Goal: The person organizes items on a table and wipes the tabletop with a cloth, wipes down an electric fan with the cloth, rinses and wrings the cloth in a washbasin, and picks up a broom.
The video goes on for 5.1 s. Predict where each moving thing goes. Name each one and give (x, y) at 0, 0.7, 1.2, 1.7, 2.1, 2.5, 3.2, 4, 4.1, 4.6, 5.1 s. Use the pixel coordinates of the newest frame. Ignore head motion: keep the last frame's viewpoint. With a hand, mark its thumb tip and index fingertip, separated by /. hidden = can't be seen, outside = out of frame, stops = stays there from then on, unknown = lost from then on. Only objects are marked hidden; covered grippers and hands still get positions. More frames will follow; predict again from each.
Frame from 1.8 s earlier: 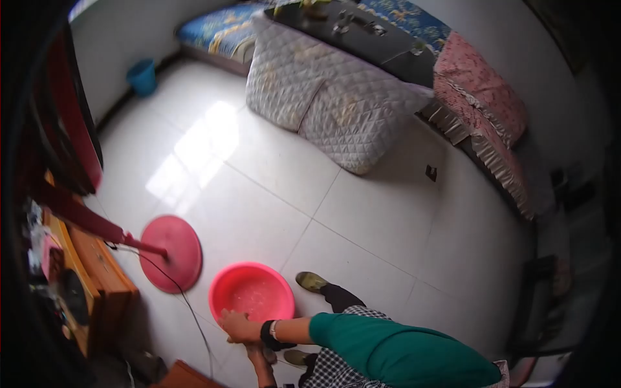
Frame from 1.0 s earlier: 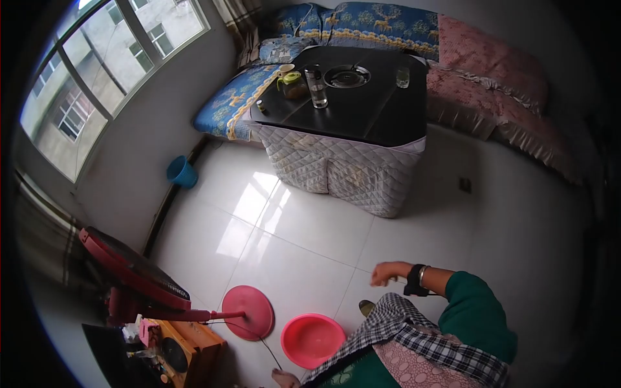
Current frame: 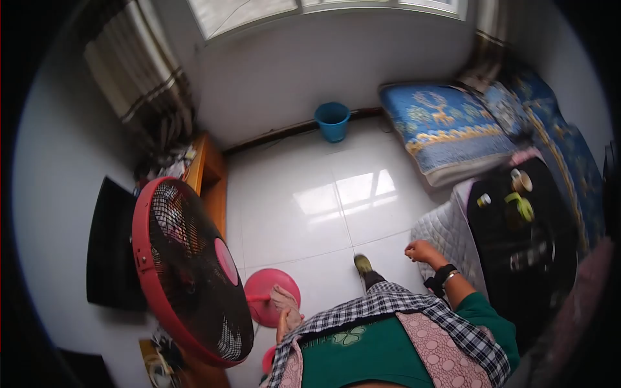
pinkish-brown cloth: (284, 301) (241, 187) (201, 166) (179, 160) (168, 167) (171, 190) (178, 192) (172, 202) (177, 200) (170, 211) (179, 184)
clear plastic bag with yellow-labelled box: hidden (168, 219) (168, 219) (168, 219) (168, 219) (168, 219) (155, 227) (170, 230) (168, 230) (161, 224) (168, 227)
left hand: (286, 307)/(291, 308) (253, 197)/(241, 203) (204, 190)/(201, 190) (190, 177)/(189, 182) (182, 189)/(177, 193) (167, 209)/(151, 210) (144, 230)/(143, 229) (171, 221)/(171, 219) (169, 222)/(169, 221) (158, 217)/(158, 216) (169, 220)/(167, 215)
right hand: (405, 251)/(405, 250) (240, 186)/(244, 192) (201, 157)/(209, 158) (172, 153)/(174, 162) (161, 153)/(163, 163) (180, 195)/(174, 192) (189, 190)/(186, 188) (182, 204)/(176, 201) (187, 202)/(180, 201) (167, 225)/(163, 225) (188, 187)/(185, 183)

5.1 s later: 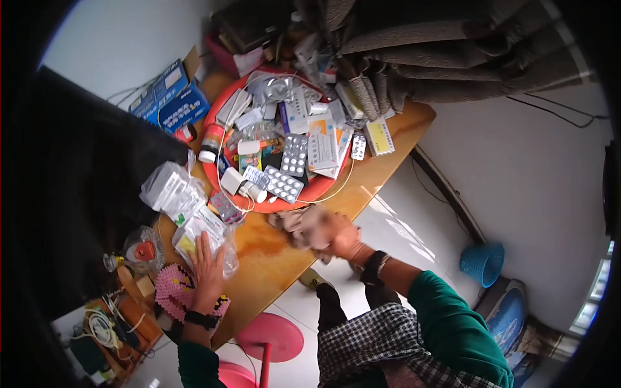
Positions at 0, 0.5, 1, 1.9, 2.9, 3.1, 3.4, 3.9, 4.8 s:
pinkish-brown cloth: (304, 228) (279, 237) (273, 228) stops
yellow and white medicine box: (379, 137) (379, 137) (377, 134) (264, 150) stops
brown patterned curtain: (446, 53) (446, 53) (446, 53) (446, 53) (446, 53) (446, 53) (448, 55) (459, 46) outside
left hand: (220, 263)/(220, 243) (196, 277)/(186, 242) (151, 262)/(153, 252) (288, 218)/(289, 209) (259, 176)/(247, 162) (305, 164)/(301, 147) (360, 115)/(345, 96) (390, 78)/(379, 59) (444, 13)/(428, 13)
right hand: (318, 242)/(317, 225) (285, 264)/(285, 246) (378, 151)/(396, 131) (359, 147)/(370, 129) (368, 129)/(369, 125) (390, 120)/(397, 110) (379, 113)/(391, 100) (377, 61)/(372, 68) (404, 35)/(405, 23)

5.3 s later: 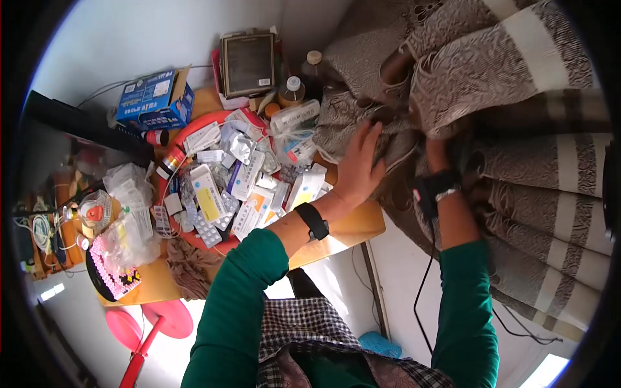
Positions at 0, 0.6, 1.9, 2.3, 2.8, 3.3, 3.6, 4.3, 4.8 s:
yellow and white medicine box: (304, 190) (304, 190) (309, 178) (287, 187) (225, 167) stops
small white medicine box: (320, 195) (320, 195) (312, 202) (307, 201) (255, 182) stops
brown patterned curtain: (475, 136) (452, 131) (431, 161) stops
small silver blister pack: (288, 229) (288, 229) (288, 229) (288, 229) (288, 229) (304, 222) (261, 212) stops
large silver blister pack: (300, 171) (300, 171) (300, 171) (300, 171) (300, 171) (300, 171) (300, 171) (300, 177) (201, 167)
left hand: (382, 162)/(377, 125) (394, 74)/(394, 62) (300, 190)/(300, 176) (282, 200)/(275, 177) (219, 261)/(217, 253) (231, 253)/(230, 249) (226, 251)/(226, 244) stops
right hand: (435, 105)/(441, 95) (447, 36)/(452, 30) (315, 190)/(325, 187) (301, 184)/(302, 180) (304, 220)/(310, 216) (308, 222)/(313, 222) (300, 185)/(312, 180) (311, 178)/(315, 178) (301, 144)/(317, 145)

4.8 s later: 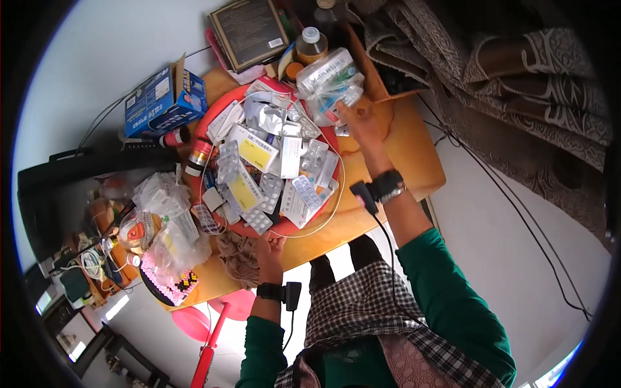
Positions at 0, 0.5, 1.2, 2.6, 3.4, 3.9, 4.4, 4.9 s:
clear bag of green and white medicine boxes: (331, 85) (295, 123) (332, 174) stops
white and purple medicine box: hidden (338, 84) (338, 84) (275, 119) (413, 165) stops
round red tray of medicines: (264, 159) (264, 159) (264, 159) (263, 162) (280, 167) (353, 177) (374, 175) (369, 176)
left hand: (278, 235)/(276, 231) (281, 236)/(279, 232) (282, 237)/(282, 233) (266, 231)/(266, 226) (284, 237)/(283, 233) (336, 245)/(336, 242) (330, 253)/(331, 252) (210, 233)/(204, 224)
right hand: (336, 104)/(355, 102) (304, 135)/(307, 122) (341, 120)/(345, 116) (283, 128)/(299, 102) (333, 114)/(336, 110) (413, 142)/(412, 142) (431, 142)/(429, 136) (285, 218)/(279, 210)

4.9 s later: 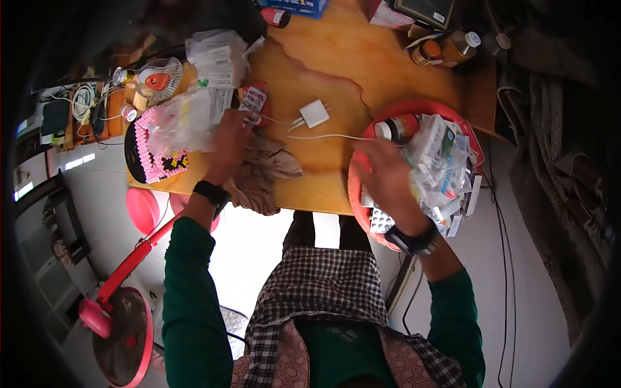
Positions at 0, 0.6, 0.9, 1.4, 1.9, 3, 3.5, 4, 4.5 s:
pinkish-brown cloth: (262, 175) (262, 175) (262, 175) (262, 175) (262, 175) (263, 162) (306, 93) (344, 25) (344, 25)
white charger with cable: (314, 113) (315, 93) (351, 89) (426, 136) (410, 150) (399, 155) stops
red medicine box with blister pack: (253, 105) (257, 106) (259, 104) (276, 101) (349, 179) (429, 191) stops
left hand: (247, 125)/(249, 113) (255, 121)/(242, 105) (264, 117)/(246, 98) (280, 116)/(264, 87) (342, 195)/(355, 155) (269, 186)/(267, 167) (318, 119)/(322, 95) (368, 28)/(362, 4) (364, 37)/(363, 21)
right hand: (362, 159)/(363, 147) (303, 95)/(306, 90) (335, 88)/(341, 85) (395, 159)/(394, 151) (395, 188)/(404, 167) (330, 131)/(336, 129) (333, 122)/(334, 123) (330, 118)/(332, 114) (338, 124)/(337, 118)

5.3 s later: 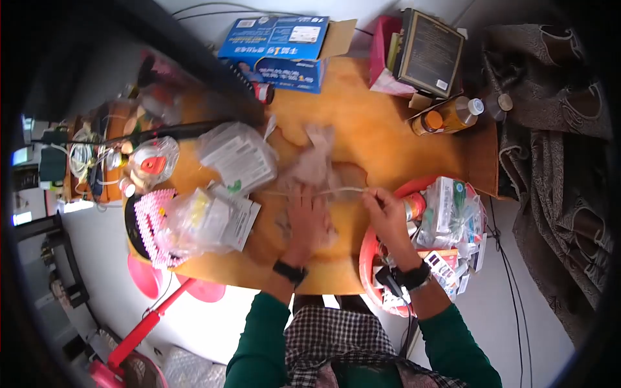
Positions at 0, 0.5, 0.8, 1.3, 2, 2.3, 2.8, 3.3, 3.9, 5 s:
pinkish-brown cloth: (310, 184) (272, 262) (270, 263) (266, 264) (254, 279) (254, 279) (254, 279) (268, 262) (237, 179) (236, 251)
clear plastic bag with yellow-labelled box: (209, 220) (209, 220) (209, 220) (209, 220) (203, 221) (217, 221) (297, 206) (416, 170) (358, 173) (270, 171)
clear bag of white medicine boxes: (239, 158) (239, 158) (235, 160) (310, 147) (332, 130) stops
left hand: (324, 212)/(319, 192) (284, 277)/(278, 265) (283, 283)/(277, 267) (281, 282)/(278, 268) (225, 272)/(216, 260) (203, 239)/(204, 229) (220, 244)/(205, 217) (279, 281)/(268, 255) (240, 162)/(222, 143) (231, 248)/(215, 224)
right hand: (365, 195)/(363, 194) (302, 176)/(317, 145) (238, 161)/(256, 133) (323, 149)/(327, 142) (208, 215)/(213, 184) (213, 224)/(218, 198) (310, 238)/(305, 224) (415, 212)/(398, 196) (381, 223)/(370, 199) (401, 217)/(387, 197)

